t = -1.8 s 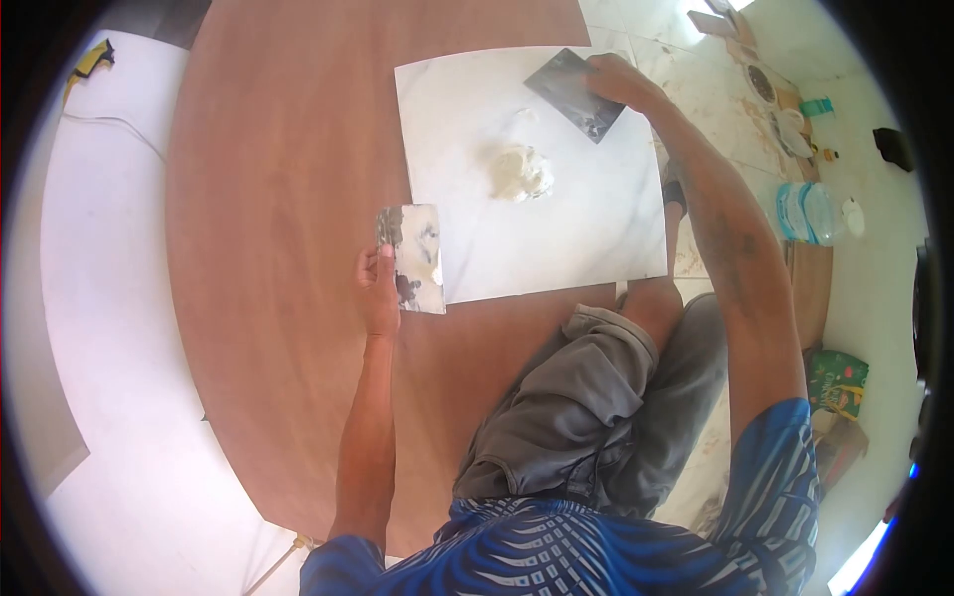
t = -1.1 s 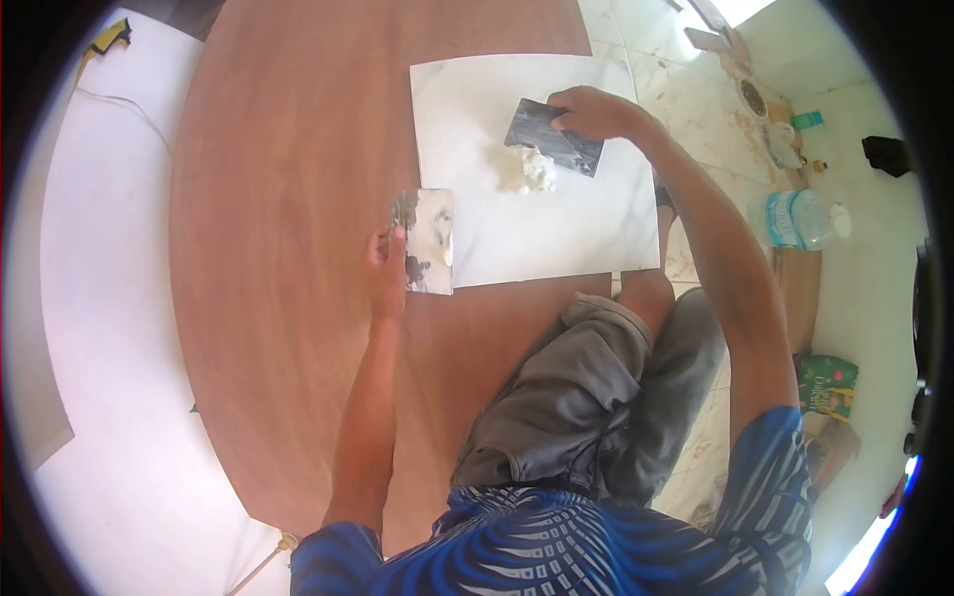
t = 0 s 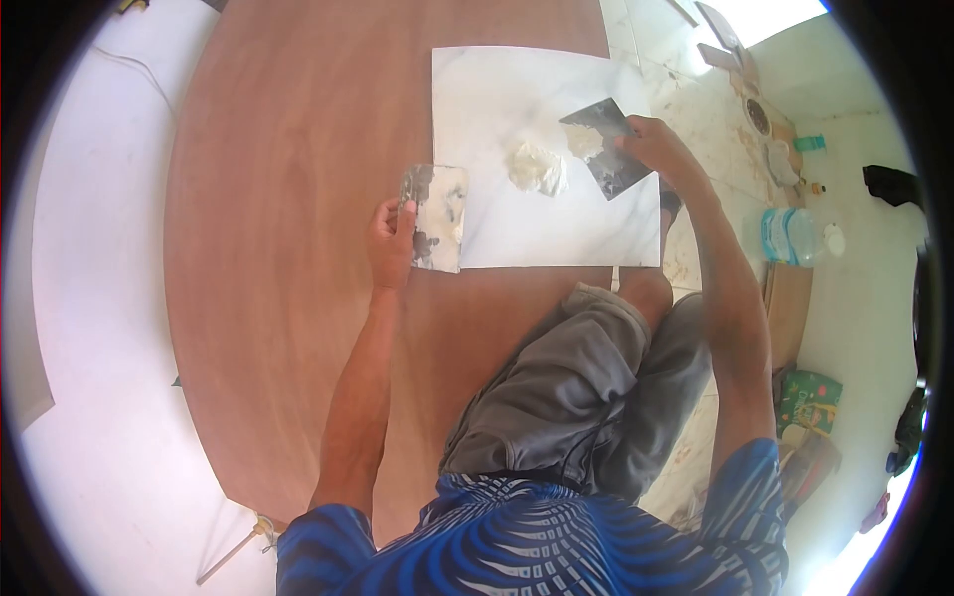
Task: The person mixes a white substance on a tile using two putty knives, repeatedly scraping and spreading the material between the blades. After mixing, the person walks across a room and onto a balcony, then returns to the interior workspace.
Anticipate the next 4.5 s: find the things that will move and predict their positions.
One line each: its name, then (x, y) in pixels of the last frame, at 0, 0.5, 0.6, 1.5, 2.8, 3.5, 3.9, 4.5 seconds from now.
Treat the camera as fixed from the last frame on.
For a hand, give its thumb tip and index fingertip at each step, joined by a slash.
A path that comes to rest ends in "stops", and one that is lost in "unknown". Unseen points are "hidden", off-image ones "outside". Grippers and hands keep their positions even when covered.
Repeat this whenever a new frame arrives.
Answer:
dark steel scraper blade: (607, 148) (546, 149) (535, 179) (538, 198) (523, 194) (545, 219) (533, 228) (542, 210)
lump of white putty: (535, 167) (535, 171) (517, 172) (520, 180) (514, 171) (516, 181) (527, 186) (515, 182)
right hand: (620, 141)/(621, 138) (570, 154)/(559, 143) (568, 191)/(543, 177) (570, 209)/(567, 208) (558, 209)/(552, 207) (566, 245)/(560, 237) (562, 248)/(557, 241) (566, 248)/(562, 236)

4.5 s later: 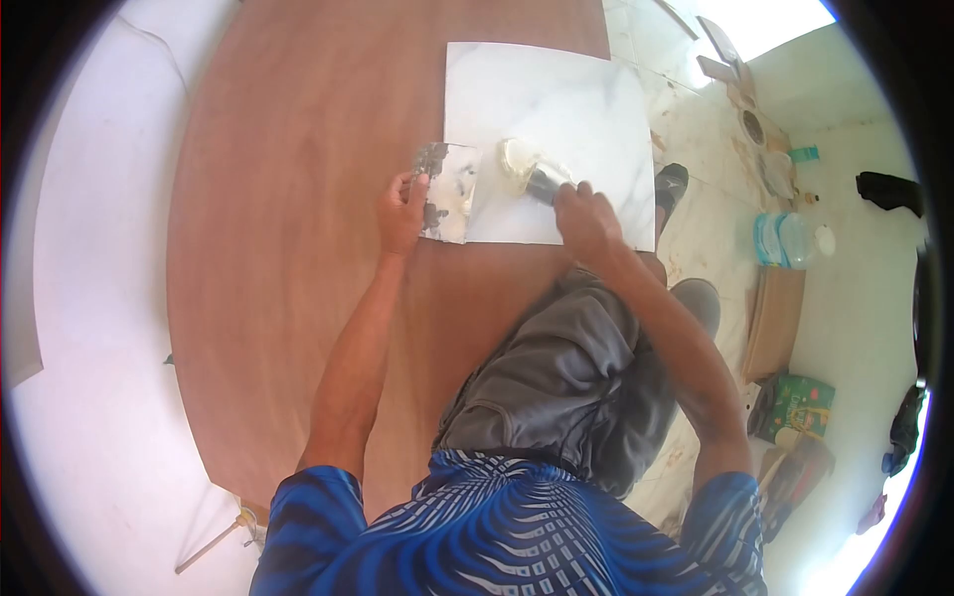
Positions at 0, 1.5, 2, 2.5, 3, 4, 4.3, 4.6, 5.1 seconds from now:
dark steel scraper blade: (547, 186) (547, 181) (589, 200) (548, 201) (543, 190) (521, 184) (575, 184) (591, 215) (574, 155)
right hand: (569, 222)/(565, 210) (587, 200)/(571, 194) (610, 212)/(609, 205) (560, 204)/(558, 214) (574, 210)/(568, 200) (551, 204)/(542, 201) (598, 196)/(594, 192) (604, 219)/(599, 218) (589, 148)/(593, 147)

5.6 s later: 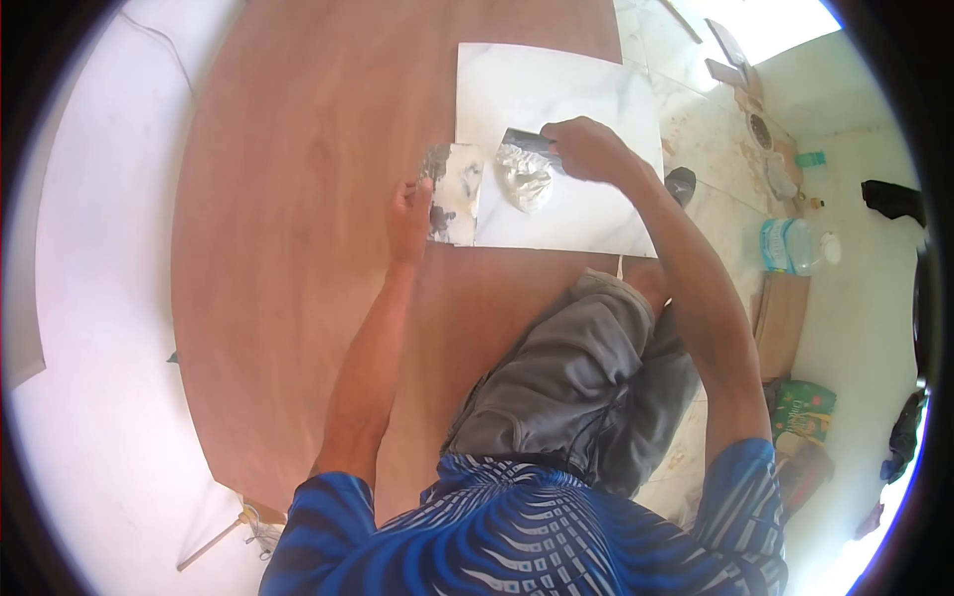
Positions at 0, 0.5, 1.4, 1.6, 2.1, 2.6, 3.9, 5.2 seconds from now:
putty-stained metal scraper blade: (453, 194) (453, 194) (450, 194) (452, 193) (450, 193) (449, 194) (444, 202) (475, 208)
dark steel scraper blade: (534, 148) (529, 172) (526, 166) (544, 196) (540, 189) (525, 168) (587, 149) (580, 193)
lump of white putty: (525, 177) (521, 186) (508, 175) (512, 170) (511, 175) (508, 180) (524, 171) (548, 212)
left hand: (429, 183)/(429, 190) (429, 180)/(431, 183) (427, 182)/(428, 183) (428, 184)/(429, 186) (426, 183)/(428, 185) (428, 181)/(430, 186) (416, 188)/(418, 194) (458, 200)/(449, 203)
right hand: (560, 150)/(553, 142) (567, 183)/(552, 179) (553, 182)/(550, 170) (569, 222)/(556, 208) (574, 201)/(564, 198) (559, 184)/(550, 180) (607, 141)/(601, 131) (608, 219)/(608, 214)

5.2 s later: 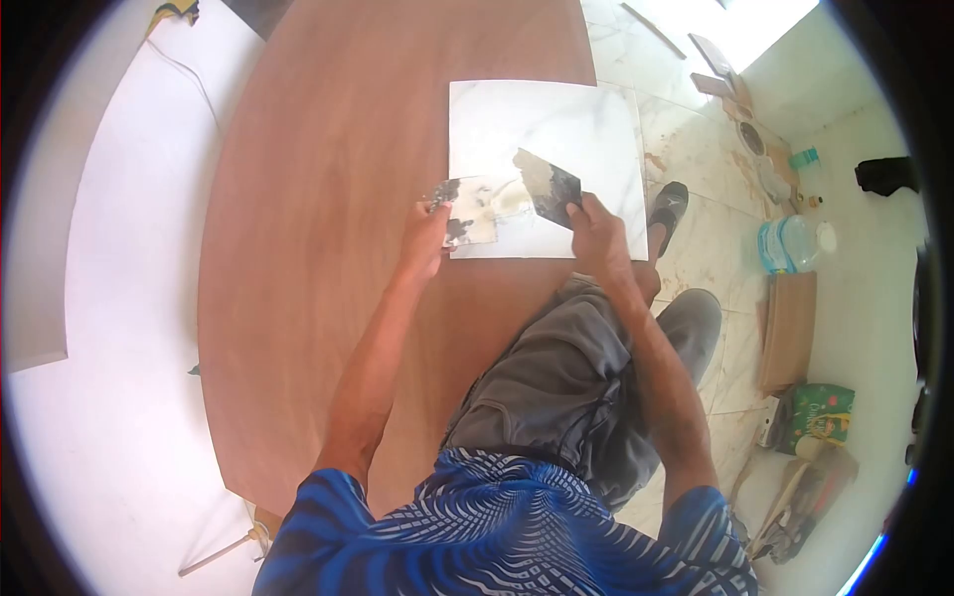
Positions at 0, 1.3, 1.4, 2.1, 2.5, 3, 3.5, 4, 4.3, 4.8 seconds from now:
putty-stained metal scraper blade: (467, 210) (479, 175) (481, 181) (468, 193) (453, 204) (475, 221) (474, 221) (501, 226) (498, 217) (478, 186)
dark steel scraper blade: (549, 188) (523, 225) (518, 218) (547, 205) (550, 203) (546, 206) (550, 207) (545, 203) (542, 220) (550, 267)
left hand: (451, 203)/(446, 207) (465, 159)/(464, 156) (467, 167)/(468, 164) (456, 173)/(446, 166) (439, 189)/(429, 182) (456, 209)/(453, 213) (457, 208)/(455, 212) (492, 222)/(489, 228) (491, 205)/(489, 209) (463, 178)/(463, 182)
right hand: (575, 208)/(576, 205) (549, 260)/(546, 245) (542, 247)/(540, 237) (565, 203)/(565, 203) (567, 197)/(562, 200) (559, 209)/(553, 207) (561, 205)/(559, 212) (559, 198)/(554, 207) (555, 211)/(547, 223) (563, 245)/(556, 257)

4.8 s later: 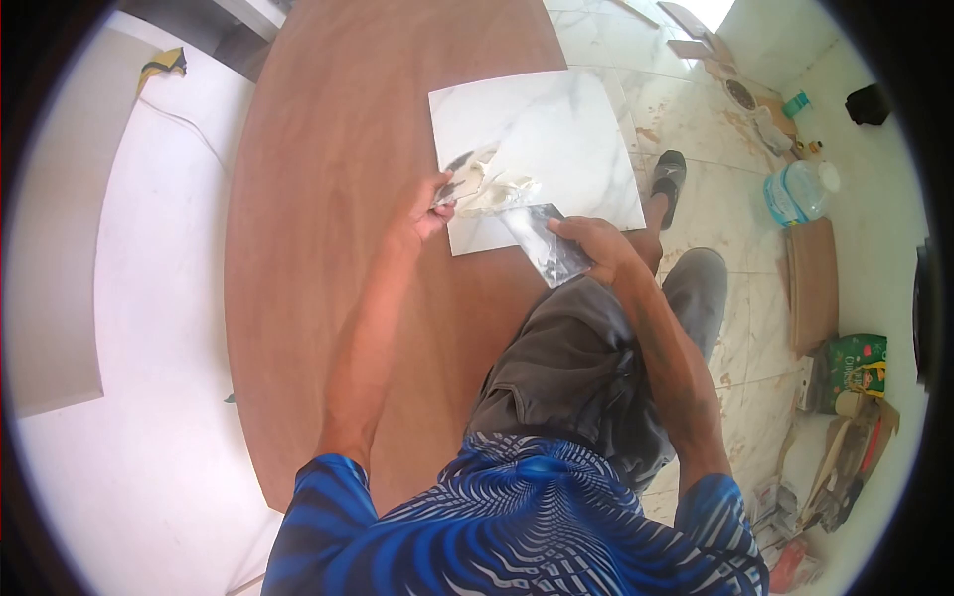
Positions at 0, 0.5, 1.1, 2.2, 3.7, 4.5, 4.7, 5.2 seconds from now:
putty-stained metal scraper blade: (465, 179) (458, 176) (450, 208) (465, 202) (486, 171) (474, 177) (490, 149) (483, 178)
dark steel scraper blade: (547, 244) (493, 230) (531, 175) (545, 252) (506, 220) (566, 171) (509, 184) (526, 196)
left hand: (449, 174)/(450, 177) (443, 164)/(439, 166) (430, 190)/(429, 192) (446, 198)/(445, 203) (464, 181)/(470, 186) (449, 175)/(454, 184) (468, 175)/(474, 182) (460, 181)/(468, 183)
right hand: (556, 221)/(552, 234) (532, 258)/(522, 239) (552, 181)/(551, 177) (555, 231)/(551, 244) (555, 242)/(538, 214) (582, 210)/(579, 181) (557, 228)/(537, 184) (575, 239)/(556, 197)

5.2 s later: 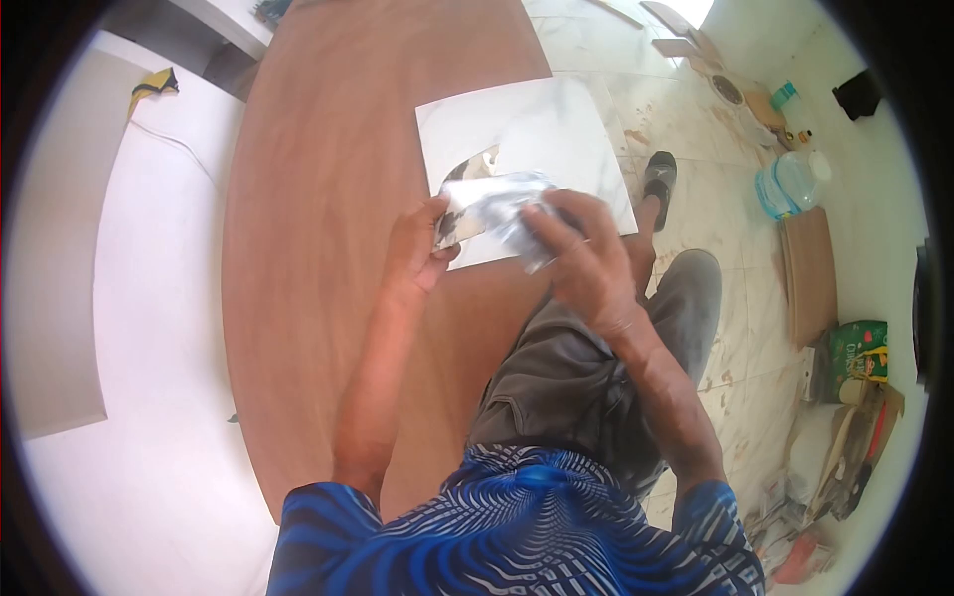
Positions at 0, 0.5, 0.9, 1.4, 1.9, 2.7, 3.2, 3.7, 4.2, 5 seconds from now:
putty-stained metal scraper blade: (465, 194) (445, 194) (483, 207) (465, 192) (477, 201) (465, 185) (462, 181) (473, 204) (492, 213) (435, 169)
dark steel scraper blade: (504, 213) (548, 237) (582, 170) (605, 195) (534, 255) (544, 257) (550, 258) (549, 231) (569, 182) (559, 268)
left hand: (443, 199)/(452, 200) (428, 196)/(429, 205) (464, 205)/(467, 211) (445, 194)/(450, 202) (456, 199)/(466, 205) (443, 187)/(453, 194) (435, 185)/(444, 192) (449, 198)/(456, 200) (474, 200)/(482, 202) (407, 155)/(409, 156)
right hand: (555, 250)/(532, 213) (586, 255)/(570, 234) (599, 216)/(596, 186) (611, 233)/(609, 212) (564, 268)/(548, 238) (598, 280)/(581, 244) (589, 277)/(567, 244) (588, 261)/(561, 223) (596, 155)/(577, 189) (575, 259)/(579, 255)

